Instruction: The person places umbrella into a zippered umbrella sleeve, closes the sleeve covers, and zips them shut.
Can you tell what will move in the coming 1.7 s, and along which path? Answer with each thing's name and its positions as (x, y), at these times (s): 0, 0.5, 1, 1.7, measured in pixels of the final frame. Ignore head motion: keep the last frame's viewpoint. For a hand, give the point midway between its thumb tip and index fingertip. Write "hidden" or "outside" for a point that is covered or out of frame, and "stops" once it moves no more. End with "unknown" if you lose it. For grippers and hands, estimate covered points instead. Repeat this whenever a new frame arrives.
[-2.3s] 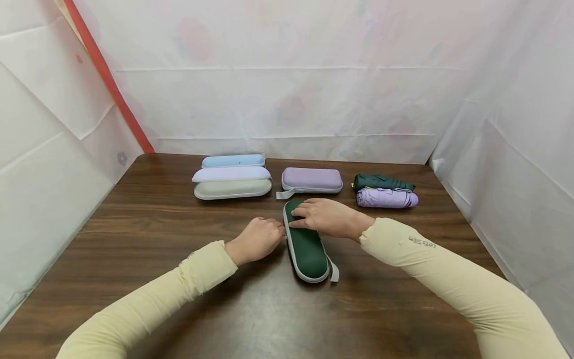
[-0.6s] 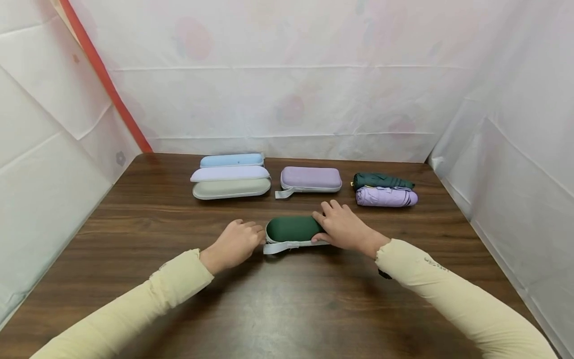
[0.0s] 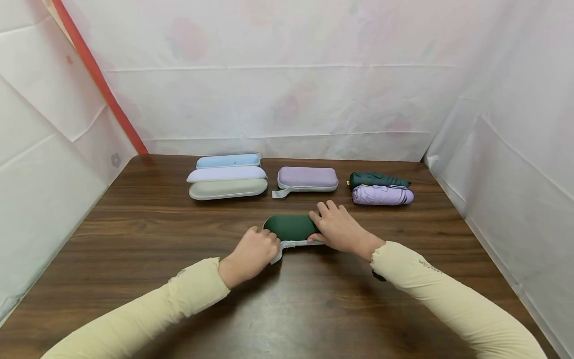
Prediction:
dark green zippered umbrella case: (300, 230) (305, 230) (306, 224) (310, 200)
left hand: (261, 247) (252, 243) (265, 225) (271, 203)
right hand: (302, 229) (315, 229) (326, 223) (327, 200)

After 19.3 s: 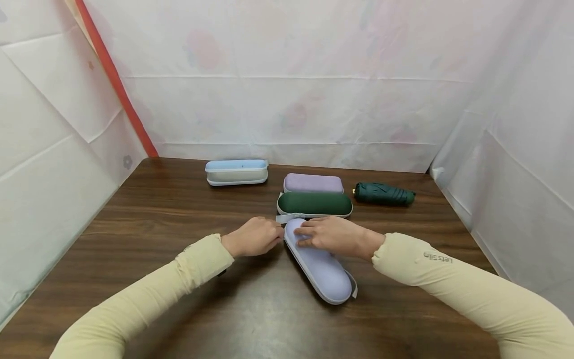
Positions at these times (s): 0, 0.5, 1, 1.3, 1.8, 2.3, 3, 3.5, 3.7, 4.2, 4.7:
pale lavender zippered umbrella case: (317, 260) (311, 266) (305, 267) (301, 266) (294, 261) (299, 256) (302, 252) (308, 246) stops
left hand: (269, 240) (272, 241) (276, 244) (276, 243) (264, 248) (258, 246) (258, 239) (248, 242) (248, 247) (254, 254) (261, 258)
right hand: (304, 246) (306, 255) (301, 258) (300, 254) (304, 249) (310, 250) stops

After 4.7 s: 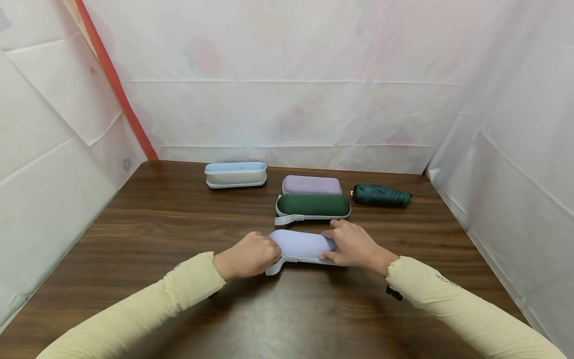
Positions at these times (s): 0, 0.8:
left hand: (261, 258) (267, 245)
right hand: (313, 249) (332, 251)

